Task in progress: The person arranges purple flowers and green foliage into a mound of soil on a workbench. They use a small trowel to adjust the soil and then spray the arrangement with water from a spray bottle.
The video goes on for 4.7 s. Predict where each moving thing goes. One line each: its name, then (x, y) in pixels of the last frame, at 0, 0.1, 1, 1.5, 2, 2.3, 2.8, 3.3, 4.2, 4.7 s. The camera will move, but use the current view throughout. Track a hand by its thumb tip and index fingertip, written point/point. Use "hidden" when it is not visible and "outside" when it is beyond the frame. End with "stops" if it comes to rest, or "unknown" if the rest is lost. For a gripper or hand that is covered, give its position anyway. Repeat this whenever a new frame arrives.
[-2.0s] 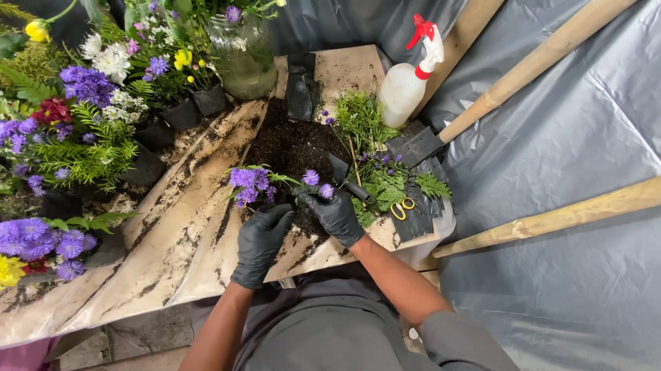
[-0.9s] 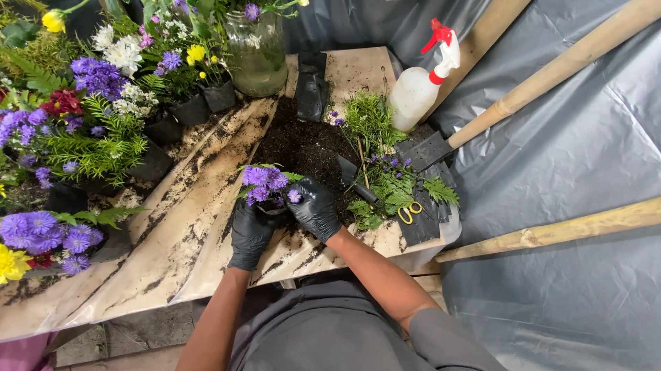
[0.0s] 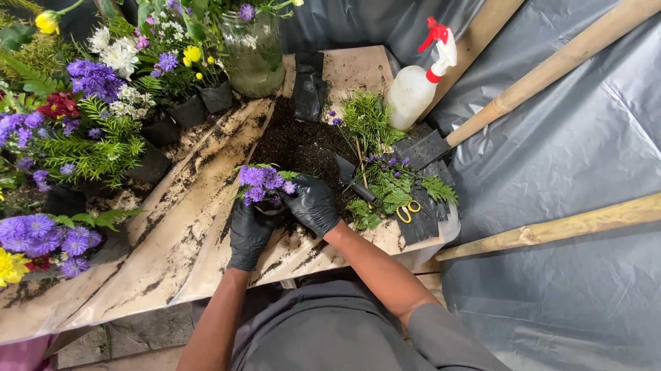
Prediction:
right hand: (287, 188)/(297, 187) (289, 188)/(297, 187) (303, 185)/(303, 180) (349, 155)/(357, 157) (364, 151)/(370, 154) (355, 143)/(359, 143) (337, 117)/(343, 115) (339, 111)/(342, 112) (352, 156)/(359, 152) (355, 151)/(359, 153)

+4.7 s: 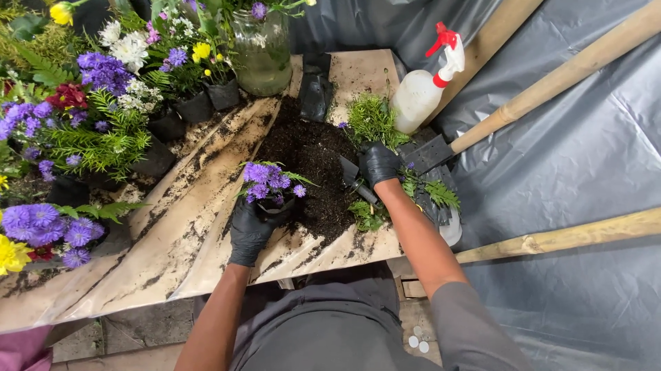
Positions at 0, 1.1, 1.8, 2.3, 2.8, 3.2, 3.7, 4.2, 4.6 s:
green fern leaf: (399, 191) (399, 191) (399, 191) (397, 189) (403, 191) (387, 163) (387, 165) stops
left hand: (298, 209)/(278, 193) (289, 216)/(272, 206) (291, 210)/(274, 202) (293, 209)/(278, 204) (295, 208)/(280, 199) (296, 211)/(276, 199) (296, 214)/(278, 200) (295, 212)/(277, 198) (292, 211)/(272, 191)
right hand: (359, 153)/(363, 156) (383, 165)/(387, 164) (355, 207)/(359, 207) (414, 176)/(416, 177) (423, 169)/(424, 171) (400, 173)/(398, 166) (392, 176)/(392, 171) (393, 192)/(387, 185) (392, 192)/(388, 180)

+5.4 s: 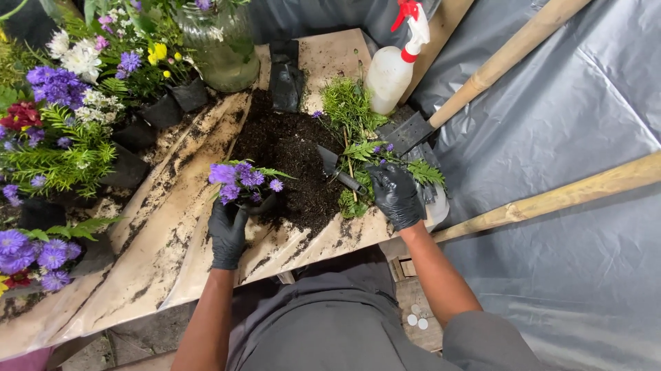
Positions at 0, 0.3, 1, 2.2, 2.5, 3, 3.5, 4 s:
single purple flower stem: (319, 117) (319, 117) (319, 117) (354, 104) (359, 101) (362, 104) (335, 135) (299, 163)
left hand: (245, 205)/(234, 191) (256, 206)/(241, 193) (260, 206)/(243, 194) (269, 209)/(250, 197) (268, 210)/(249, 198) (268, 210)/(248, 198) (265, 218)/(242, 201) (262, 230)/(251, 223)
right hand: (373, 175)/(367, 165) (360, 176)/(363, 172) (341, 144)/(342, 144) (368, 135)/(370, 126) (367, 136)/(369, 127) (368, 138)/(371, 137) (340, 159)/(342, 156) (315, 190)/(318, 169)

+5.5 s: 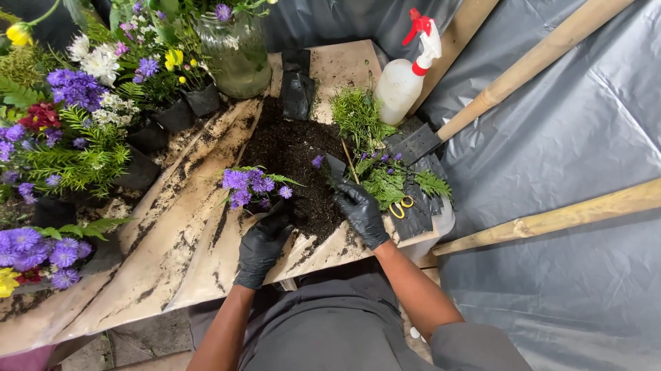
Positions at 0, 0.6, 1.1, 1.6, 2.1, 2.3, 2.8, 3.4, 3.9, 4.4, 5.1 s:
single purple flower stem: (320, 165) hidden hidden hidden (339, 146) stops
small white flower sprig: hidden hidden hidden hidden (320, 92) (339, 67) (365, 72) hidden hidden hidden hidden
bunch of green foliage: (358, 114) (358, 114) (358, 114) (358, 114) (358, 114) (358, 114) (358, 114) (356, 112) (359, 105) (350, 109) (341, 114)
right hand: (327, 196)/(329, 179) (341, 142)/(340, 140) (314, 115)/(318, 124) (313, 98)/(318, 104) (326, 111)/(326, 114) (338, 87)/(341, 87) (370, 93)/(373, 90) (367, 130)/(371, 129) (373, 123)/(374, 122) (363, 120)/(364, 119) (357, 122)/(361, 122)

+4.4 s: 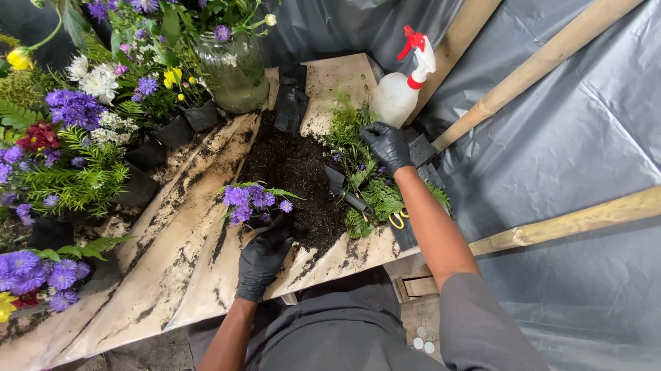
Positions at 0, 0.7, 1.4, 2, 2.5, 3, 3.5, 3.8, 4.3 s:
small white flower sprig: hidden hidden hidden hidden hidden (347, 102) (330, 158) (318, 200) (296, 232)
right hand: (361, 132)/(361, 132) (354, 134)/(358, 134) (366, 122)/(367, 118) (368, 123)/(368, 117) (349, 127)/(351, 121) (358, 100)/(359, 100) (340, 149)/(337, 146) (330, 190)/(331, 187) (310, 231)/(304, 230)

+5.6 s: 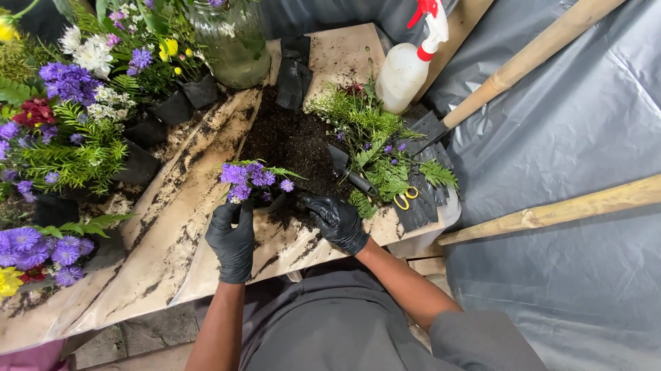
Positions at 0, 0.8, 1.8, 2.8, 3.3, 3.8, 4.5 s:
small white flower sprig: (237, 201) (255, 201) (252, 193) (253, 193) (257, 194) (252, 193) hidden
left hand: (245, 203)/(240, 200) (252, 205)/(251, 203) (256, 201)/(251, 199) (256, 205)/(254, 204) (256, 204)/(253, 202) (250, 206)/(247, 203) (249, 205)/(248, 206)

